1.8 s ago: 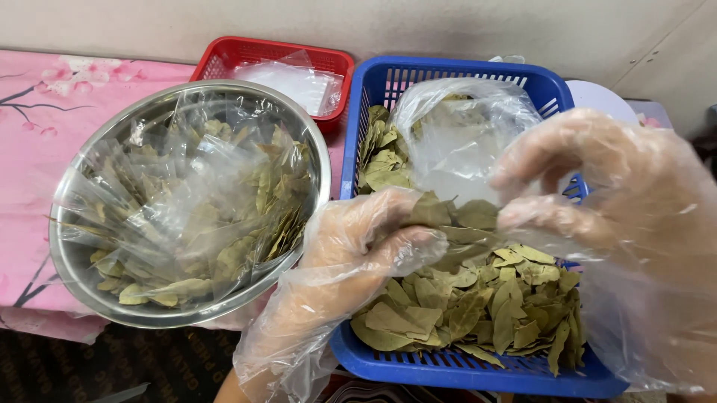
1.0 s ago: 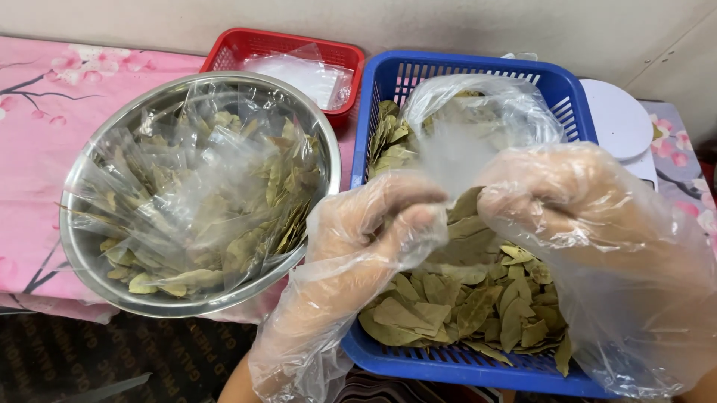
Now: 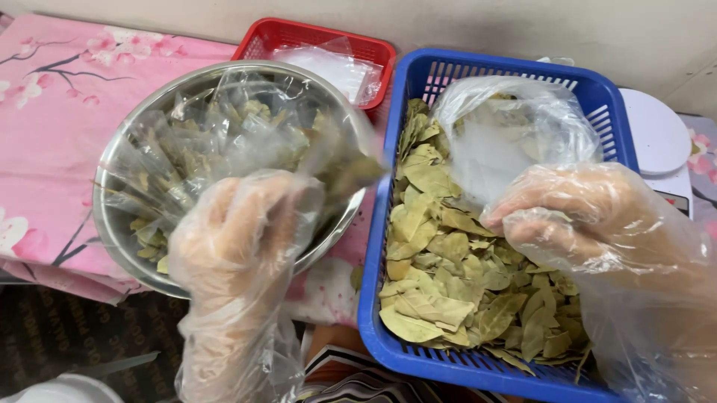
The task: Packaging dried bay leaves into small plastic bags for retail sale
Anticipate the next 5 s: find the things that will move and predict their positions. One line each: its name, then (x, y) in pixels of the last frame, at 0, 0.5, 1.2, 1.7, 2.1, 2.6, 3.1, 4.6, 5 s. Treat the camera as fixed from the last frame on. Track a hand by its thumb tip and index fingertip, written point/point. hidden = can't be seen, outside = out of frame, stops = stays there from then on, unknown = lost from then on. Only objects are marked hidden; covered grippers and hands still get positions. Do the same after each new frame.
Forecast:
small clear plastic bag of bay leaves: (334, 168) (276, 189) (290, 166) (294, 179) stops
small clear plastic bag: hidden hidden hidden hidden (495, 186) (495, 200) (520, 203) (525, 248) (534, 258)
left hand: (300, 182)/(300, 184) (286, 211)/(271, 241) (350, 197)/(306, 196) (399, 230)/(349, 193) (468, 253)/(455, 227) (460, 285)/(504, 224) (457, 281)/(483, 228) (484, 244)/(455, 206) (569, 298)/(534, 241)
right hand: (513, 229)/(494, 223) (510, 244)/(499, 223) (511, 233)/(490, 226) (501, 244)/(483, 231) (503, 233)/(508, 167) (513, 233)/(513, 198) (527, 182)/(529, 156) (522, 283)/(559, 258) (533, 285)/(583, 274)

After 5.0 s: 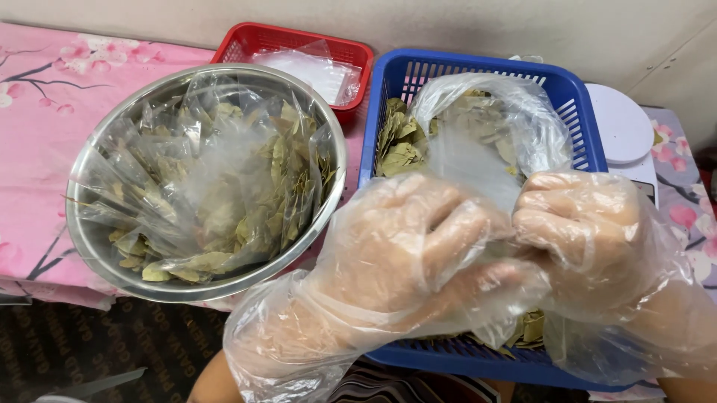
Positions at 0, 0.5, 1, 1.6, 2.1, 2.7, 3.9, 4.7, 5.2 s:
small clear plastic bag: (502, 241) (501, 250) (478, 242) (463, 247) (479, 231) (453, 258) (430, 241) (439, 236) (439, 241)
bunch of dried bay leaves: hidden hidden hidden hidden hidden hidden hidden (543, 179) (477, 223)
left hand: (532, 273)/(500, 223) (498, 240)/(453, 255) (457, 198)/(446, 216) (456, 203)/(442, 213) (477, 230)/(478, 181) (467, 236)/(457, 240) (446, 214)/(448, 220) (460, 230)/(466, 227) (464, 256)/(449, 209)
right hand: (503, 266)/(550, 255) (495, 305)/(534, 254) (493, 298)/(502, 261) (473, 263)/(489, 251) (505, 228)/(490, 193) (496, 251)/(481, 247) (479, 319)/(453, 248) (597, 193)/(570, 162) (500, 215)/(472, 200)

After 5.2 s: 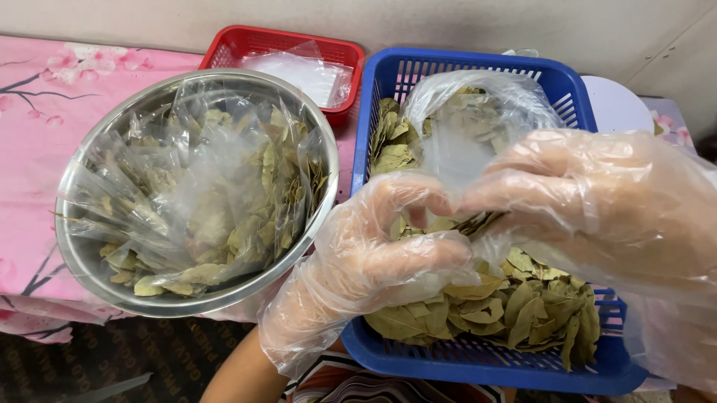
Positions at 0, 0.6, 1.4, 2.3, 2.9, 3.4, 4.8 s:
small clear plastic bag: (431, 246) (426, 247) (405, 248) (414, 254) stops
bunch of dried bay leaves: (470, 226) (432, 230) hidden hidden hidden hidden hidden
bunch of dried bay leaves: hidden hidden (463, 247) (534, 178) (498, 198) (469, 239) hidden
left hand: (457, 261)/(441, 213) (448, 257)/(437, 224) (427, 253)/(417, 228) (432, 255)/(427, 245) (428, 244)/(431, 250) (422, 242)/(426, 249) (434, 247)/(431, 247)
right hand: (494, 218)/(465, 203) (506, 221)/(475, 221) (472, 332)/(463, 278) (513, 170)/(521, 161) (481, 219)/(465, 210) (515, 189)/(503, 191) (547, 157)/(529, 140)

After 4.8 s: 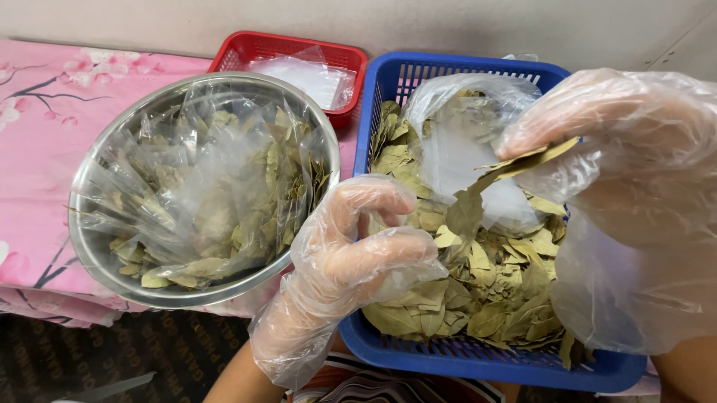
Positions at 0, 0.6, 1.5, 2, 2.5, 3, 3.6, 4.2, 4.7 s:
small clear plastic bag: (412, 252) (410, 252) (414, 246) (420, 213) (445, 245) (462, 218) (423, 219) (245, 186) (244, 190)
bunch of dried bay leaves: (504, 174) (463, 215) (429, 228) hidden hidden hidden hidden hidden hidden
left hand: (433, 243)/(430, 240) (427, 244)/(425, 245) (425, 254)/(420, 245) (420, 260)/(393, 154) (427, 220)/(427, 202) (436, 262)/(436, 224) (404, 232)/(389, 220) (261, 213)/(242, 223) (229, 239)/(227, 232)
right hand: (542, 155)/(526, 140) (489, 196)/(462, 187) (474, 235)/(450, 238) (487, 207)/(479, 196) (475, 204)/(465, 150) (516, 171)/(495, 155) (463, 214)/(469, 187) (464, 225)/(462, 194) (457, 204)/(464, 201)

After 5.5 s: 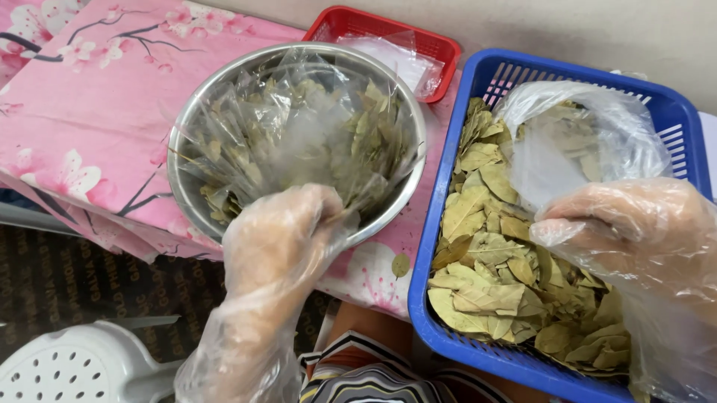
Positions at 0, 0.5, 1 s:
left hand: (349, 217)/(334, 220) (360, 228)/(314, 184) (381, 203)/(356, 144)

